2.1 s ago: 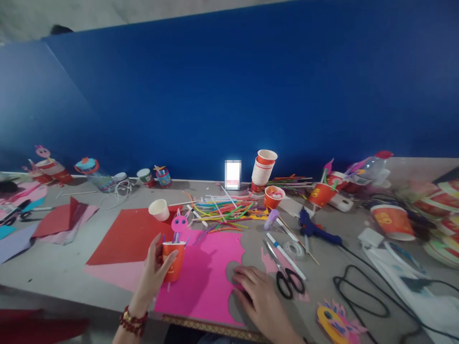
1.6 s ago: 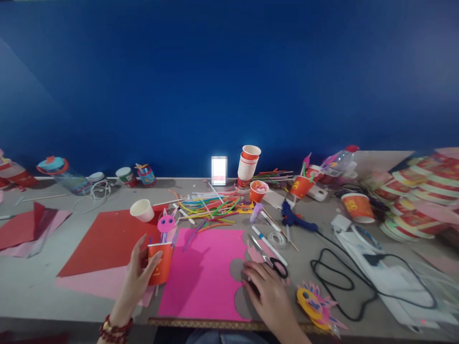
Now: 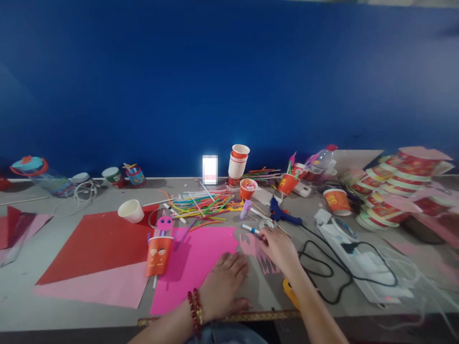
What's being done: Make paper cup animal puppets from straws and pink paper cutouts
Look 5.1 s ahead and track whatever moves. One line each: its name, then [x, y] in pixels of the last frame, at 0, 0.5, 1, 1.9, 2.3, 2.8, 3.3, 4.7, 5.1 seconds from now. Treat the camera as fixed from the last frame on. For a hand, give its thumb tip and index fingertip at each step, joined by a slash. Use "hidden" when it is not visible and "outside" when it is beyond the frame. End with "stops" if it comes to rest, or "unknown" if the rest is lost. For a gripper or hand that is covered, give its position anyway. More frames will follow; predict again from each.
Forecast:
light pink paper scrap with cut-out holes: [260, 256] [260, 256] [254, 251] [265, 253] [243, 252] [229, 257] [228, 256] [223, 243] [220, 241]
left hand: [254, 308]/[253, 267] [256, 308]/[253, 268] [249, 302]/[249, 261] [244, 293]/[249, 259] [244, 279]/[238, 249] [225, 251]/[219, 253] [220, 255]/[215, 245] [217, 249]/[215, 244] [215, 247]/[212, 243]
right hand: [265, 239]/[262, 241] [262, 245]/[251, 238] [262, 249]/[250, 238] [266, 243]/[261, 245] [254, 250]/[252, 254] [243, 249]/[239, 243] [242, 251]/[237, 247] [234, 260]/[235, 245] [223, 258]/[225, 256]

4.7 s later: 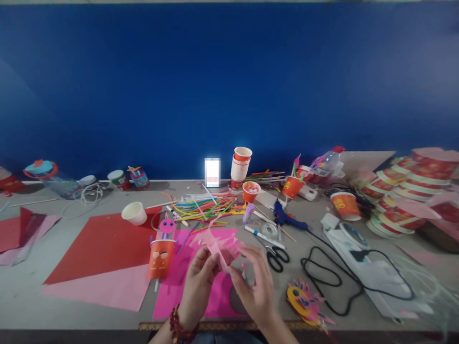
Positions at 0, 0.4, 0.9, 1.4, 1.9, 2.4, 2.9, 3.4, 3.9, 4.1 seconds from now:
left hand: [217, 254]/[216, 249] [215, 252]/[212, 247] [216, 253]/[210, 253] [214, 251]/[209, 252] [220, 254]/[216, 254] [215, 255]/[212, 258] [220, 261]/[215, 261] [217, 257]/[214, 259] [219, 259]/[218, 260] [218, 254]/[216, 257]
right hand: [234, 266]/[235, 250] [223, 264]/[225, 261] [227, 258]/[226, 268] [228, 258]/[227, 269] [230, 257]/[231, 270] [231, 261]/[232, 272] [232, 265]/[231, 273] [232, 264]/[231, 273] [226, 265]/[226, 273] [228, 263]/[229, 273]

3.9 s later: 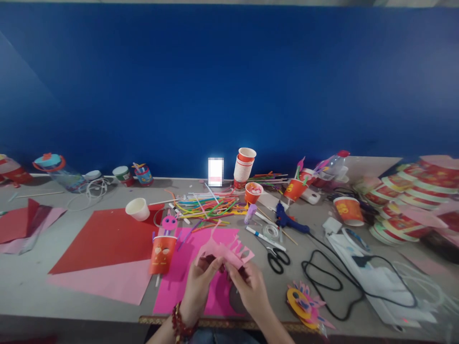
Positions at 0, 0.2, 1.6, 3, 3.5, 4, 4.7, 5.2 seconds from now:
black-handled scissors: [274, 253] [274, 253] [276, 257] [234, 282] [234, 276] [235, 275] [238, 275] [239, 276]
light pink paper scrap with cut-out holes: [226, 252] [224, 248] [224, 249] [218, 239] [220, 241] [220, 240] [220, 239] [219, 236]
left hand: [221, 257]/[219, 259] [220, 252]/[218, 255] [221, 254]/[219, 254] [217, 246]/[216, 244] [222, 251]/[220, 252] [222, 249]/[220, 249] [217, 245]/[216, 241] [214, 242]/[214, 242]
right hand: [228, 264]/[226, 271] [229, 262]/[230, 272] [282, 263]/[281, 262] [229, 297]/[236, 298] [230, 283]/[233, 288] [229, 280]/[236, 288] [232, 284]/[244, 292] [232, 287]/[247, 293]

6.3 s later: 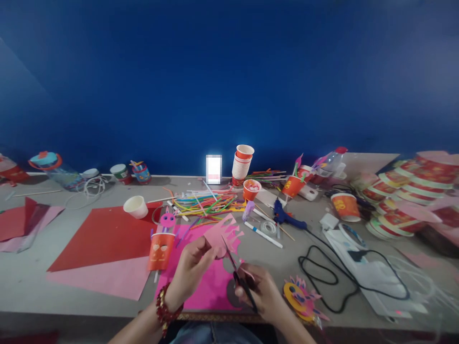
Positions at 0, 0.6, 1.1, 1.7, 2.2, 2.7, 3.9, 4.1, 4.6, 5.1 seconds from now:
black-handled scissors: [237, 272] [238, 274] [237, 274] [236, 276] [237, 274] [237, 273] [239, 274] [239, 274] [251, 273] [248, 248]
light pink paper scrap with cut-out holes: [223, 235] [227, 237] [228, 241] [229, 242] [233, 249] [231, 250] [228, 251] [229, 251] [216, 277] [216, 277]
small round pink paper cutout: hidden hidden hidden hidden hidden hidden hidden hidden [222, 243] [229, 259]
left hand: [218, 247]/[219, 256] [216, 246]/[211, 257] [212, 244]/[211, 254] [215, 247]/[214, 257] [219, 247]/[213, 260] [217, 244]/[211, 257] [215, 240]/[212, 252] [216, 240]/[214, 251] [219, 238]/[218, 248] [230, 252]/[226, 260]
right hand: [231, 288]/[247, 288] [233, 288]/[247, 294] [233, 289]/[249, 292] [230, 291]/[247, 292] [232, 289]/[248, 293] [233, 286]/[249, 294] [236, 287]/[250, 292] [236, 288]/[250, 294] [245, 282]/[255, 290] [229, 258]/[236, 250]

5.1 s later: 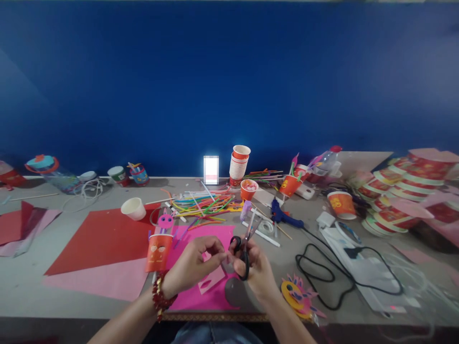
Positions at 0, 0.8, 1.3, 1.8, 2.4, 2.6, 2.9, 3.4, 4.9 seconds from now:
black-handled scissors: [244, 247] [234, 271] [234, 270] [235, 270] [235, 271] [236, 271] [237, 271] [238, 272] [253, 256]
small round pink paper cutout: [226, 258] [222, 249] stops
right hand: [225, 257]/[233, 249] [235, 287]/[239, 286] [232, 290]/[241, 284] [232, 288]/[240, 283] [233, 289]/[241, 284] [233, 288]/[243, 285] [233, 288]/[244, 285] [233, 286]/[245, 285] [252, 264]/[260, 260]

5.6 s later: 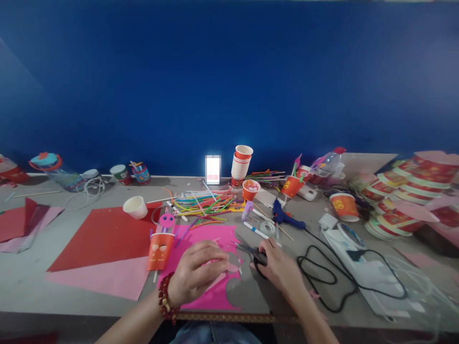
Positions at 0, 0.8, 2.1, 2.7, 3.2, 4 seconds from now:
black-handled scissors: [255, 254] [257, 251] [257, 251] [273, 248] [267, 248] [267, 248]
light pink paper scrap with cut-out holes: [214, 281] hidden [223, 250] [235, 232] stops
small round pink paper cutout: [231, 267] [234, 262] [237, 258] [245, 244] [223, 254] [219, 259]
left hand: [220, 270]/[235, 268] [230, 268]/[231, 267] [219, 262]/[226, 250] [238, 251]/[242, 241] [222, 247]/[222, 250] [202, 256]/[207, 254]
right hand: [260, 260]/[261, 254] [238, 255]/[238, 268] [238, 255]/[245, 267] [249, 246]/[249, 251] [228, 251]/[228, 260] [227, 249]/[228, 249]

